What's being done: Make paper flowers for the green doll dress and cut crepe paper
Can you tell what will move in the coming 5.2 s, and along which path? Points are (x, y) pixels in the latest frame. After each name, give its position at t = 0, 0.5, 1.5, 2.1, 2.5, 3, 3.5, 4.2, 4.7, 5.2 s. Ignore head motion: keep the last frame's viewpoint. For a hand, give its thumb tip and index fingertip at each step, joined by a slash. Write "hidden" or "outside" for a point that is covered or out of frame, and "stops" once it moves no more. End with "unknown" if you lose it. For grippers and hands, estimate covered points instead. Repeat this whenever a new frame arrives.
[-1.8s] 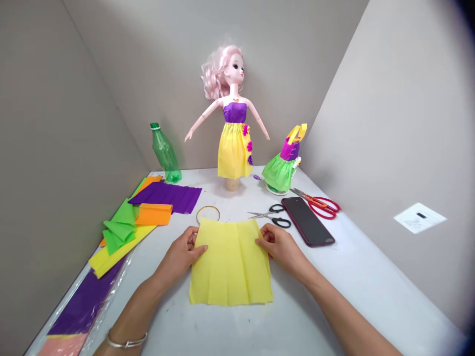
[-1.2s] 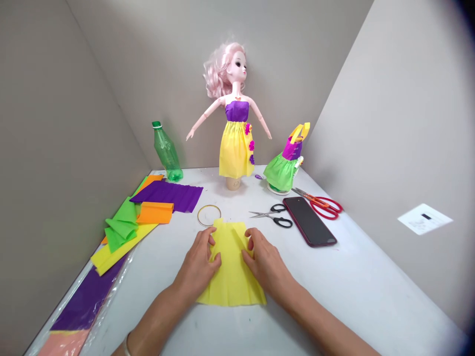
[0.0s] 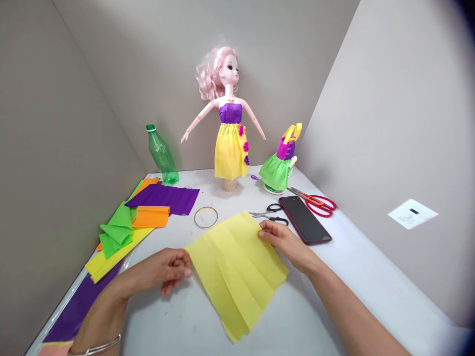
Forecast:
yellow crepe paper sheet: (237, 270) (239, 278) (228, 272) (229, 273) (229, 273) (229, 273) (229, 273) (229, 273) (193, 257) (116, 234)
orange crepe paper strip: (151, 217) (151, 217) (150, 216) (166, 223) (174, 230) (236, 265) (240, 271) (256, 227) (266, 232) (267, 237)
left hand: (194, 267)/(188, 270) (215, 260)/(210, 257) (162, 233)/(167, 225) (157, 212)/(153, 214) (162, 219)/(164, 216) (224, 236)/(221, 239) (224, 244)/(219, 242) (196, 235)/(190, 229) (168, 235)/(164, 234) (222, 225)/(211, 225)
right hand: (257, 233)/(257, 238) (253, 234)/(255, 239) (248, 237)/(254, 247) (249, 238)/(255, 247) (250, 237)/(252, 243) (245, 250)/(243, 251) (250, 246)/(246, 254) (283, 215)/(280, 217) (282, 217)/(280, 219) (278, 224)/(278, 231)

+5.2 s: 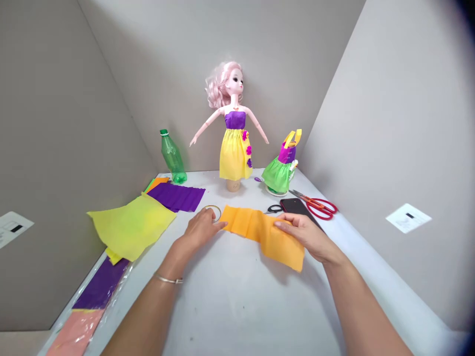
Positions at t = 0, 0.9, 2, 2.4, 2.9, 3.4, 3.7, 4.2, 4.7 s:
orange crepe paper strip: (262, 231) (237, 271) (251, 286) (254, 291) (246, 281) (241, 283) (237, 280) (234, 275) (233, 277)
left hand: (224, 221)/(214, 221) (176, 244)/(165, 250) (214, 291)/(218, 295) (218, 293)/(222, 298) (225, 296)/(228, 286) (212, 253)/(212, 258) (212, 247)/(209, 253) (202, 237)/(197, 242) (193, 244)/(201, 247)
right hand: (275, 221)/(275, 228) (274, 268)/(277, 280) (287, 272)/(284, 265) (295, 278)/(289, 277) (239, 270)/(237, 268) (240, 264)/(234, 256) (227, 254)/(225, 240) (226, 243)/(229, 250) (230, 246)/(229, 251)

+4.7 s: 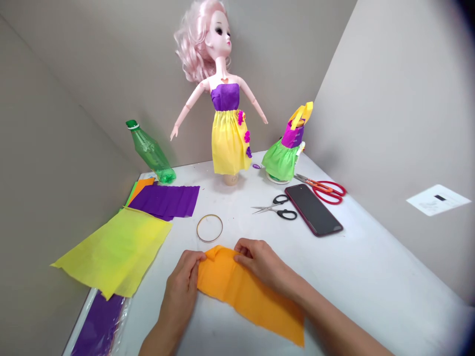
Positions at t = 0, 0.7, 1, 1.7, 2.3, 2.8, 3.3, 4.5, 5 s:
orange crepe paper strip: (249, 294) (240, 293) (237, 295) (238, 296) (238, 292) (246, 293) (242, 294) stops
left hand: (197, 263)/(207, 263) (190, 272)/(197, 266) (230, 311)/(219, 271) (232, 321)/(215, 264) (215, 284)/(201, 253) (216, 285)/(205, 251) (231, 316)/(234, 284) (198, 274)/(196, 273) (194, 273)/(191, 252)
right hand: (240, 256)/(240, 262) (223, 284)/(225, 290) (224, 280)/(222, 281) (225, 284)/(230, 290) (243, 293)/(245, 303) (305, 311)/(293, 320) (291, 302)/(293, 317) (252, 271)/(252, 275) (249, 271)/(250, 274)

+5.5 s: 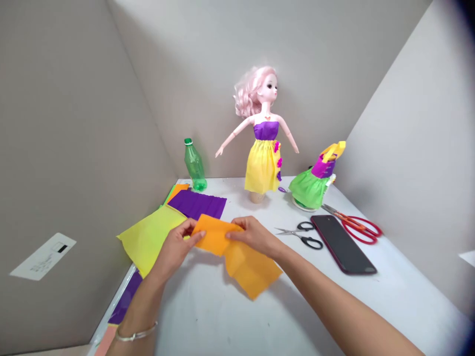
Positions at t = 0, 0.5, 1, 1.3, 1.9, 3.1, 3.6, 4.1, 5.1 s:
orange crepe paper strip: (235, 253) (196, 171) (187, 171) (247, 268) (272, 311) (254, 291) (249, 291) (252, 285) (253, 283)
left hand: (206, 232)/(204, 231) (175, 160)/(175, 165) (170, 160)/(172, 163) (207, 245)/(206, 254) (219, 311)/(220, 288) (223, 309)/(233, 288) (226, 320)/(235, 319) (232, 332)/(235, 323) (226, 304)/(228, 314)
right hand: (227, 234)/(230, 239) (197, 158)/(195, 160) (196, 165)/(198, 170) (251, 241)/(252, 242) (288, 262)/(284, 259) (288, 238)/(281, 235) (276, 340)/(269, 297) (259, 345)/(253, 342) (266, 329)/(264, 345)

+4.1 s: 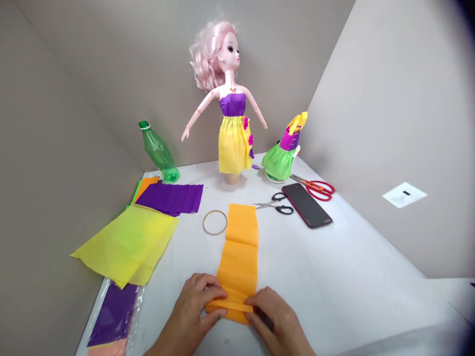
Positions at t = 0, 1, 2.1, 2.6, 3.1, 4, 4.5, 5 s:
orange crepe paper strip: (239, 261) (239, 259) (237, 257) (237, 252) (240, 248) (241, 248) (236, 259) (237, 257)
left hand: (226, 308)/(228, 299) (217, 286)/(220, 293) (261, 343)/(250, 295) unknown
right hand: (251, 309)/(246, 308) (255, 295)/(255, 308) (255, 285)/(258, 299) (231, 328)/(219, 299) outside/(172, 323) (187, 324)/(177, 288) (238, 225)/(234, 218) (252, 213)/(251, 213)

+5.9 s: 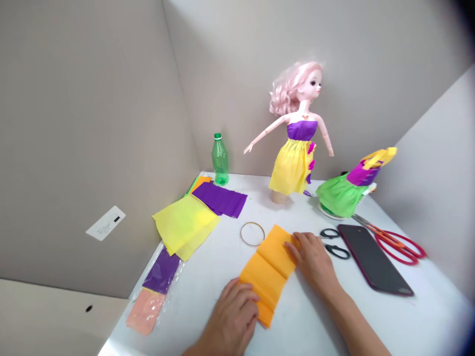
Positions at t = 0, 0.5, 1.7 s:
orange crepe paper strip: (269, 271) (265, 272) (204, 245)
left hand: (252, 314)/(258, 321) (248, 309)/(256, 316) (136, 329)/(142, 329)
right hand: (289, 243)/(290, 237) (284, 250)/(286, 251) (179, 281)/(171, 278)

